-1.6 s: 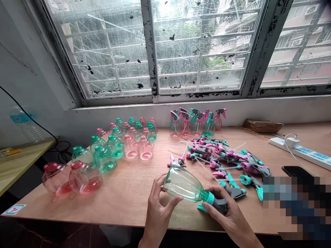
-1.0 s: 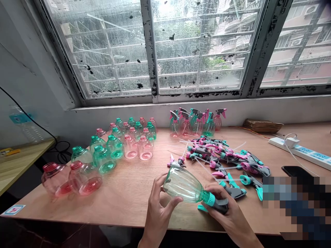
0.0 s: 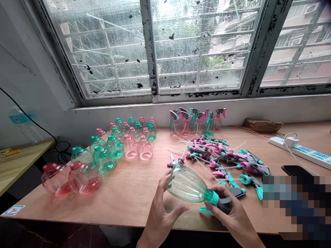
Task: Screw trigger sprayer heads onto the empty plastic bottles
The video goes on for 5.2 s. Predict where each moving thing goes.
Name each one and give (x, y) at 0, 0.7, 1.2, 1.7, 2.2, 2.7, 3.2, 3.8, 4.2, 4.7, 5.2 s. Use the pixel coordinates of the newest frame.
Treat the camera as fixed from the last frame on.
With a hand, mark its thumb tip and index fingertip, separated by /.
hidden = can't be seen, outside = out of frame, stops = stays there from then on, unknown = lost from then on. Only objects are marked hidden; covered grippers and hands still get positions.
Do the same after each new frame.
left hand: (185, 203)/(172, 175) (186, 203)/(172, 175) (184, 199)/(173, 174) (180, 197)/(173, 175) (180, 195)/(173, 174) (176, 195)/(172, 176) (182, 198)/(174, 176) (180, 195)/(175, 175) (182, 197)/(173, 173) (181, 198)/(172, 174) (178, 195)/(174, 176)

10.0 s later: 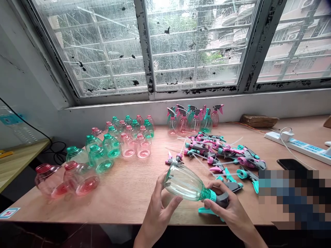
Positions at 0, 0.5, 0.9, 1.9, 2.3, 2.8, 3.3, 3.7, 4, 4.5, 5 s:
left hand: (180, 193)/(171, 171) (178, 194)/(170, 170) (182, 198)/(169, 172) (179, 194)/(170, 170) (180, 194)/(170, 171) (180, 194)/(169, 172) (182, 197)/(170, 171) (181, 195)/(169, 172) (183, 199)/(170, 172) (180, 195)/(170, 170) (181, 194)/(171, 172)

